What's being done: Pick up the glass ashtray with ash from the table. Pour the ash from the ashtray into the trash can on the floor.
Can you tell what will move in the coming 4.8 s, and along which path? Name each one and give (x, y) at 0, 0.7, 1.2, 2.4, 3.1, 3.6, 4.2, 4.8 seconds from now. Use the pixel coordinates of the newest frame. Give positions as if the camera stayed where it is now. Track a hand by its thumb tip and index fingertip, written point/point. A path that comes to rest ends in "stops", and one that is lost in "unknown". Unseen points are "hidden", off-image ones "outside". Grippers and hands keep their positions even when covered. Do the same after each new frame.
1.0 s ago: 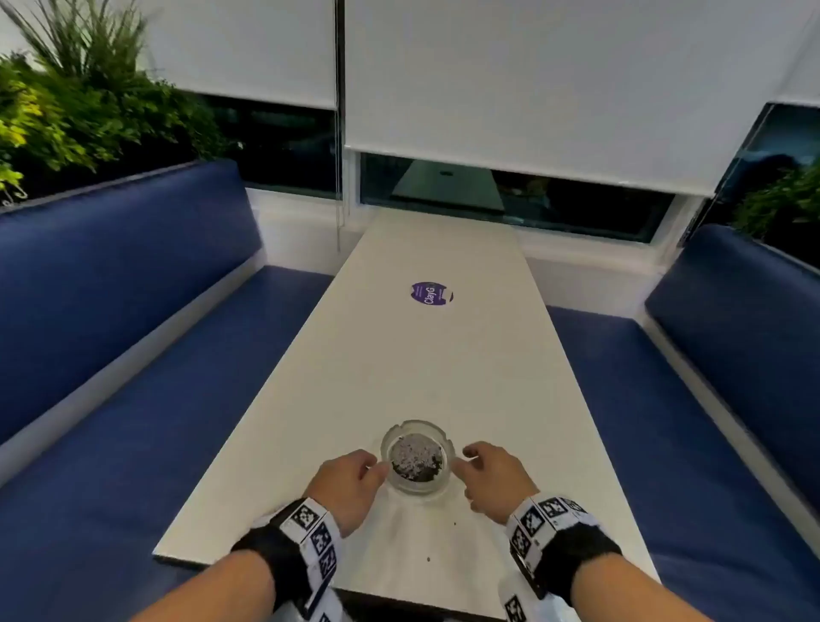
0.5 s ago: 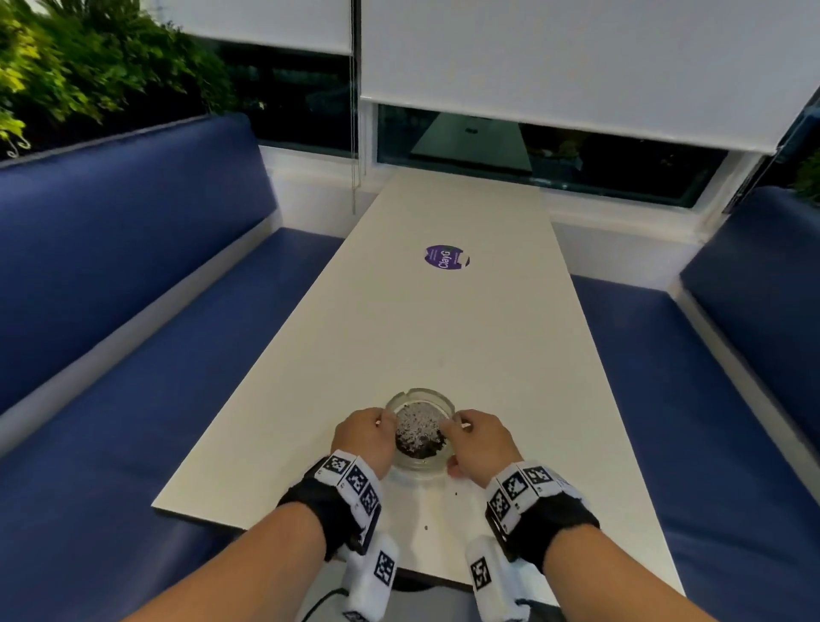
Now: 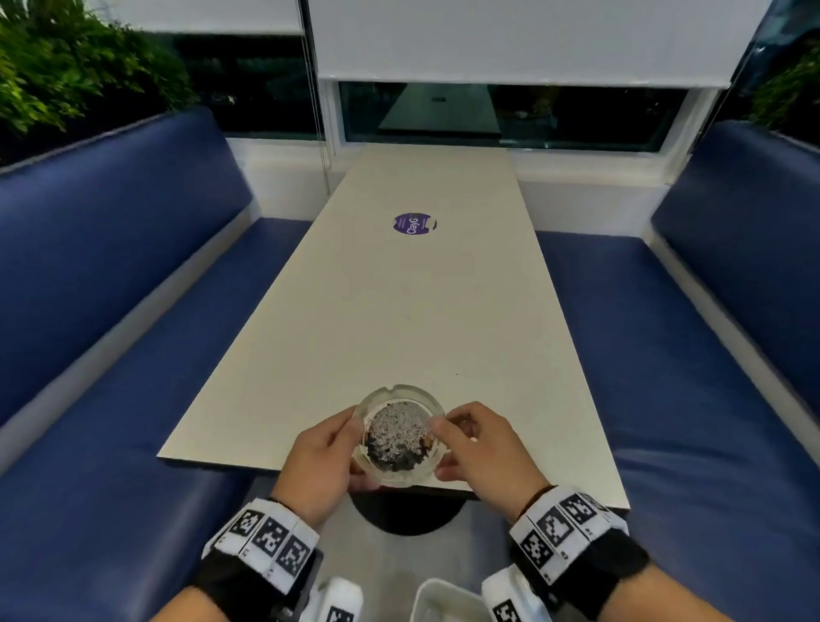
round glass ashtray: (398, 436) outside outside outside outside outside outside outside
left hand: (361, 419)/(385, 409) outside outside outside outside outside outside outside
right hand: (429, 420)/(437, 427) outside outside (466, 611)/(467, 613) (493, 617)/(494, 620) outside outside (477, 609)/(481, 613)

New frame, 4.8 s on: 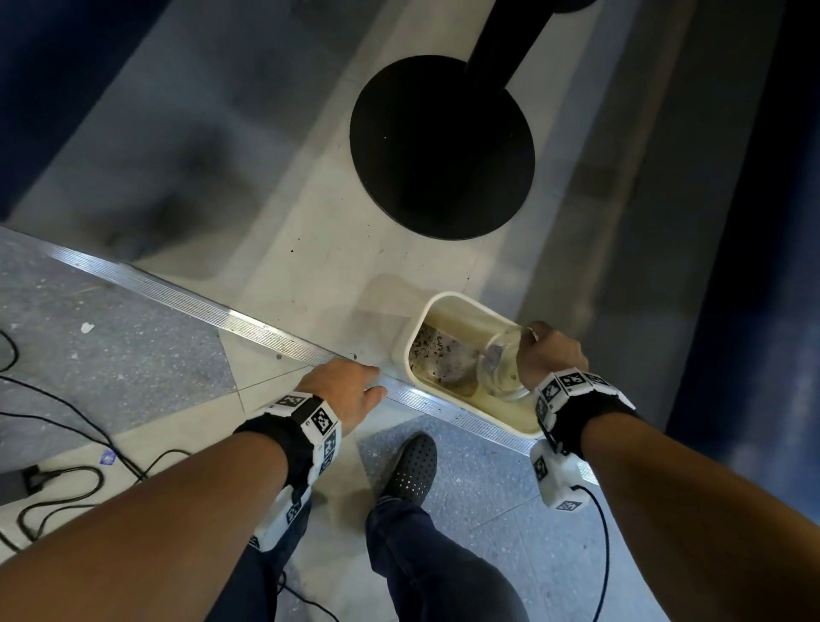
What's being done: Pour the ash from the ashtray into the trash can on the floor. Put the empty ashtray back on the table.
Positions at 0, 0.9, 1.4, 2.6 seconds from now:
round glass ashtray: (505, 364) (535, 392) (538, 405) hidden
left hand: (385, 385)/(376, 375) (387, 392)/(379, 374) (400, 417)/(386, 382) unknown
right hand: (526, 331)/(521, 336) (549, 356)/(552, 350) (566, 372)/(562, 382) unknown

